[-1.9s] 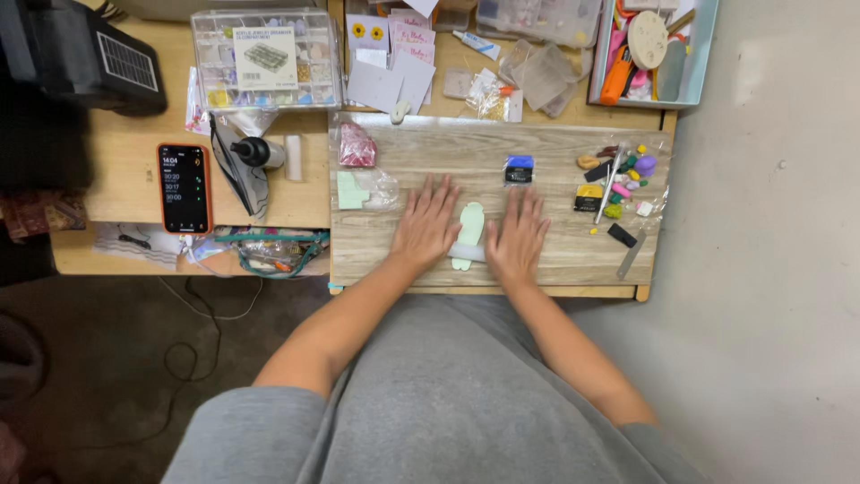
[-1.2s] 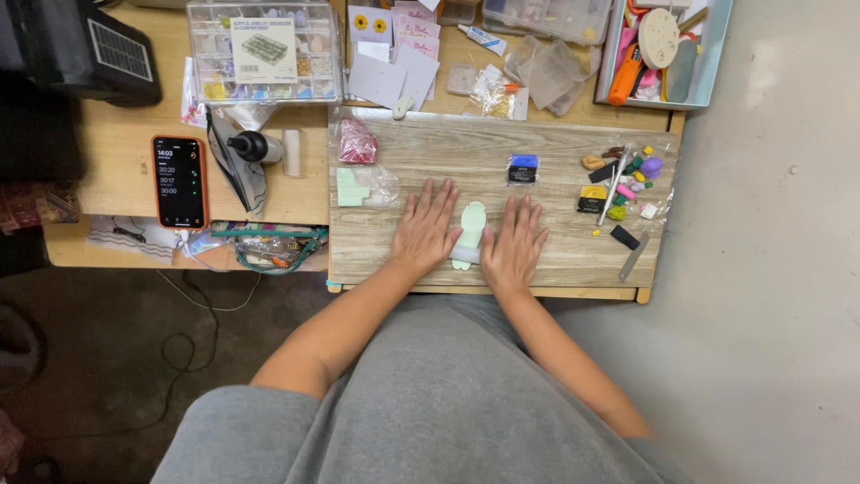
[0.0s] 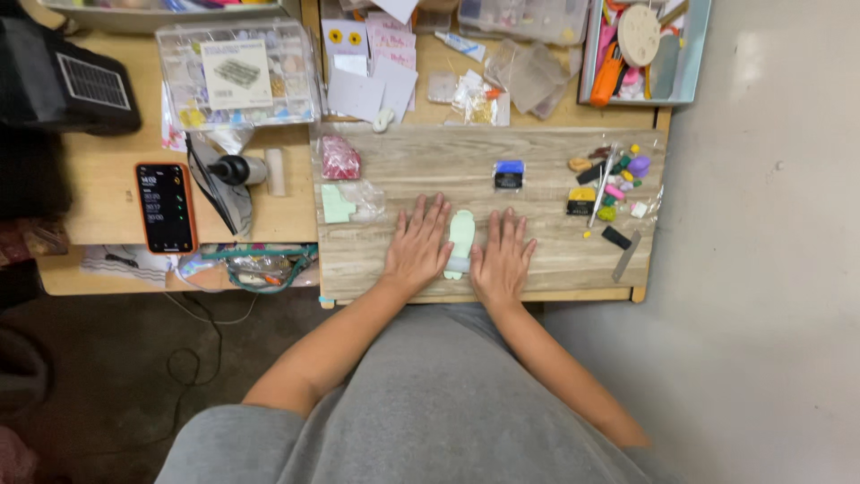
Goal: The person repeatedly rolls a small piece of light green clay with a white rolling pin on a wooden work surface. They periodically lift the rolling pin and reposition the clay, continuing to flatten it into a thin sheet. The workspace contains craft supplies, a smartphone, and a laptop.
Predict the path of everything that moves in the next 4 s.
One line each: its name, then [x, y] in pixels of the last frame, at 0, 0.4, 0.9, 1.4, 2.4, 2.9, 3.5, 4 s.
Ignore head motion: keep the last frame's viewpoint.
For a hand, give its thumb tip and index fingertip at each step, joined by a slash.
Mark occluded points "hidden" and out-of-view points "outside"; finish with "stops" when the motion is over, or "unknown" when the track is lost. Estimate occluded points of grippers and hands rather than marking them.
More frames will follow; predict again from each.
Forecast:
white rolling pin: [460, 265] [461, 256] [470, 236] [469, 234] [495, 288] [534, 271] [460, 265] [457, 260]
left hand: [455, 237]/[450, 198] [446, 230]/[438, 191] [457, 208]/[447, 165] [457, 204]/[446, 161] [461, 228]/[458, 222] [461, 266]/[460, 259] [439, 244]/[444, 217] [448, 221]/[440, 180]
right hand: [476, 236]/[496, 204] [489, 234]/[510, 203] [496, 201]/[528, 168] [501, 192]/[537, 165] [514, 318]/[526, 300] [537, 305]/[556, 294] [475, 275]/[479, 258] [495, 242]/[509, 212]

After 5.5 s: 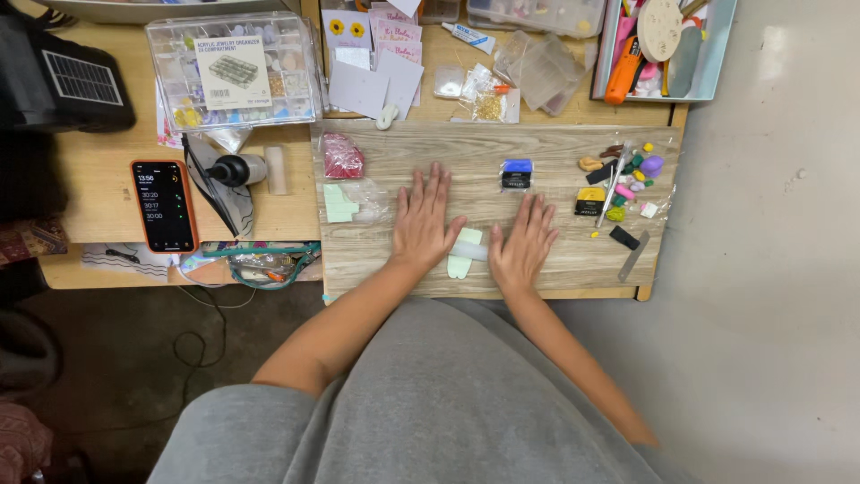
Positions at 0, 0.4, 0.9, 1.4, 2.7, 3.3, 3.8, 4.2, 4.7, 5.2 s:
white rolling pin: [468, 250] [469, 247] [471, 244] [472, 242] [465, 245] [464, 261] [555, 282] [531, 266] [526, 260] [524, 254]
left hand: [467, 213]/[447, 170] [459, 207]/[444, 166] [461, 199]/[445, 158] [459, 204]/[442, 162] [461, 218]/[452, 176] [464, 240]/[474, 220] [469, 238]/[463, 233] [465, 262]/[466, 254] [462, 288]/[469, 267] [469, 284]/[472, 264]
right hand: [497, 223]/[529, 192] [504, 219]/[531, 191] [498, 209]/[528, 176] [511, 207]/[552, 183] [498, 224]/[520, 192] [479, 282]/[489, 264] [554, 311]/[572, 303] [537, 295]/[556, 288] [533, 288]/[550, 281] [530, 286]/[546, 279]

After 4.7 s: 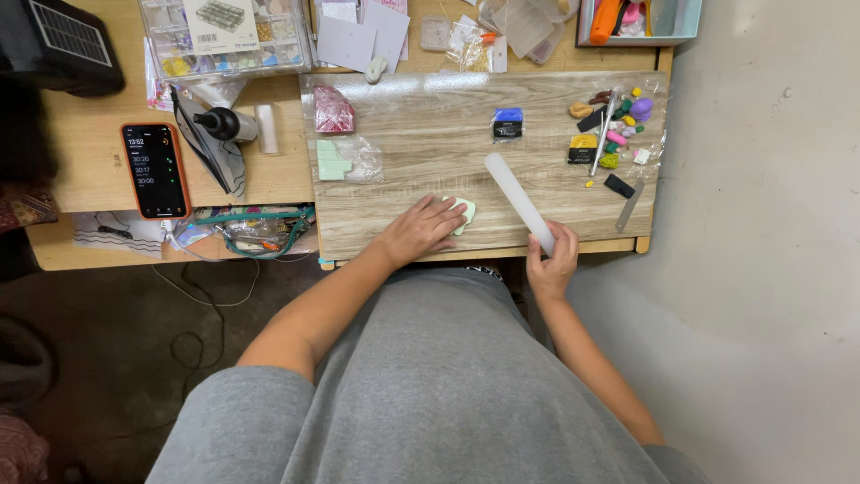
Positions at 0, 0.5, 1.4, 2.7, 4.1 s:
white rolling pin: [521, 206] [519, 200] [515, 198] [509, 193] [460, 214]
light green clay piece: [461, 214] [465, 207] [463, 212] [448, 221] [455, 194]
left hand: [458, 240]/[465, 217] [465, 234]/[467, 215] [469, 234]/[469, 191] [454, 240]/[450, 220] [439, 196]/[430, 157]
right hand: [529, 234]/[546, 225] [526, 232]/[542, 223] [524, 228]/[541, 219] [518, 224]/[532, 215] [492, 194]/[504, 160]

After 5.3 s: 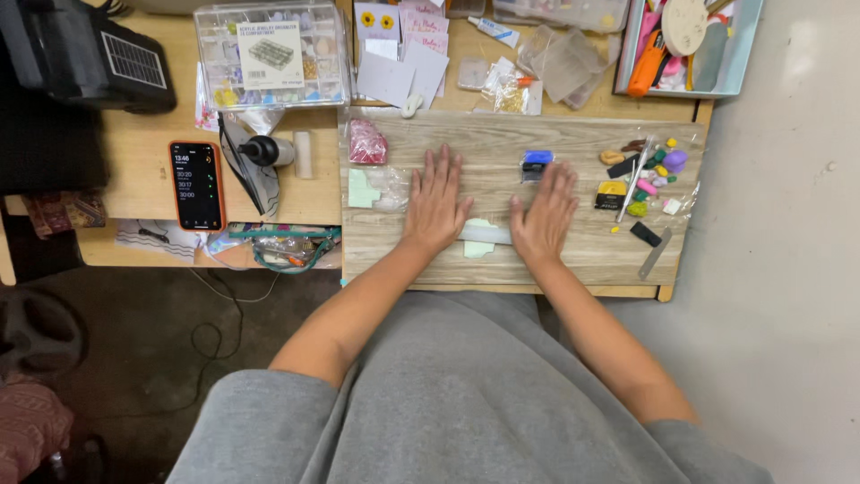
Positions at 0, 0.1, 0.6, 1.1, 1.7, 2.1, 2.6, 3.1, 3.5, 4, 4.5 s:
white rolling pin: [485, 234] [482, 251] [484, 231] [485, 243] [485, 225] [484, 234] [485, 216] [476, 250] [513, 282] [572, 258] [558, 257]
left hand: [472, 208]/[462, 166] [469, 221]/[457, 178] [480, 212]/[468, 167] [474, 211]/[459, 167] [473, 192]/[456, 149] [477, 204]/[461, 162] [477, 179]/[460, 136] [477, 233]/[484, 206] [479, 221]/[475, 216] [481, 228]/[480, 225] [483, 268]/[487, 246]
right hand: [504, 211]/[539, 171] [513, 217]/[544, 186] [505, 202]/[537, 162] [515, 205]/[550, 175] [519, 185]/[567, 157] [513, 196]/[551, 163] [515, 166]/[560, 138] [495, 267]/[501, 241] [535, 304]/[546, 288] [576, 291]/[590, 284] [564, 290]/[578, 282]

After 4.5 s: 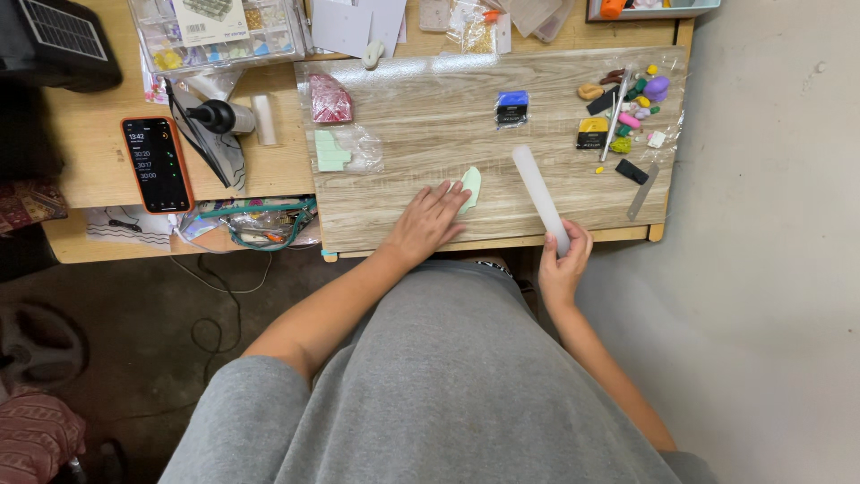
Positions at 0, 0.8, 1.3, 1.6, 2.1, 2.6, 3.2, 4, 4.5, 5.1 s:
white rolling pin: [542, 200] [534, 195] [544, 184] [551, 173] [560, 161] [549, 178] [543, 180] [449, 192] [454, 187] [454, 172]
light green clay piece: [468, 191] [468, 181] hidden hidden hidden [470, 183] [465, 175] [448, 171] stops
left hand: [465, 220]/[467, 196] [474, 192]/[479, 166] [490, 154]/[494, 124] [501, 154]/[484, 101] [504, 163]/[486, 105] [477, 198]/[472, 167] [463, 162]/[460, 165] [423, 172]/[419, 136] [433, 159]/[423, 119] [436, 137]/[416, 93]
right hand: [550, 234]/[563, 224] [541, 228]/[555, 219] [547, 221]/[561, 211] [555, 207]/[568, 198] [562, 198]/[577, 188] [555, 213]/[568, 203] [551, 214]/[562, 206] [477, 181]/[478, 145] [485, 162]/[495, 125] [491, 140]/[526, 97]

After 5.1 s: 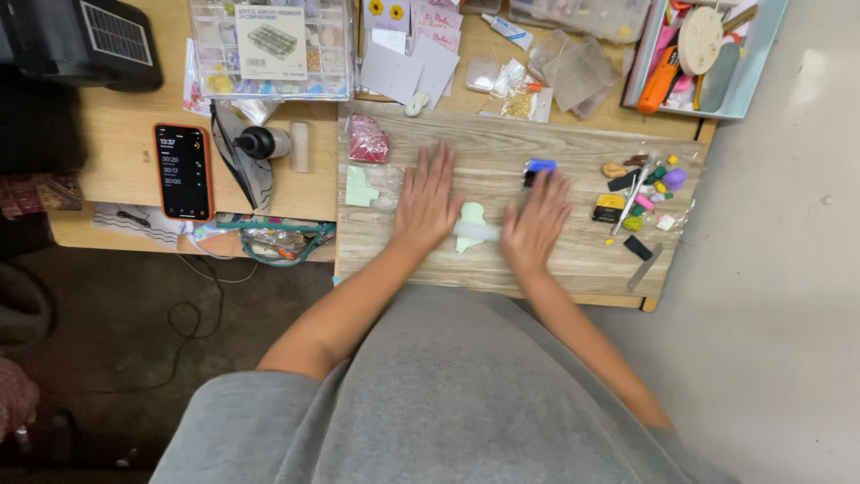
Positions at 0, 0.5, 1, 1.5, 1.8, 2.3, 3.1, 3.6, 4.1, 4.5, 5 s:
white rolling pin: [477, 230] [475, 231] [476, 206] [474, 220] [478, 200] [475, 213] [476, 234] [491, 269] [529, 271] [487, 257] [467, 250]
left hand: [466, 194]/[454, 152] [467, 201]/[457, 158] [465, 158]/[448, 115] [468, 176]/[450, 134] [473, 156]/[457, 113] [468, 167]/[449, 121] [455, 235]/[451, 209] [467, 212]/[465, 186] [467, 248]/[467, 245] [445, 249]/[442, 229] [445, 222]/[430, 184]
right hand: [516, 204]/[557, 173] [504, 208]/[530, 175] [507, 165]/[550, 132] [508, 180]/[546, 151] [515, 156]/[556, 127] [503, 173]/[540, 144] [493, 242]/[503, 227] [516, 269]/[520, 266] [571, 272]/[555, 282] [526, 247]/[527, 262] [501, 224]/[511, 192]

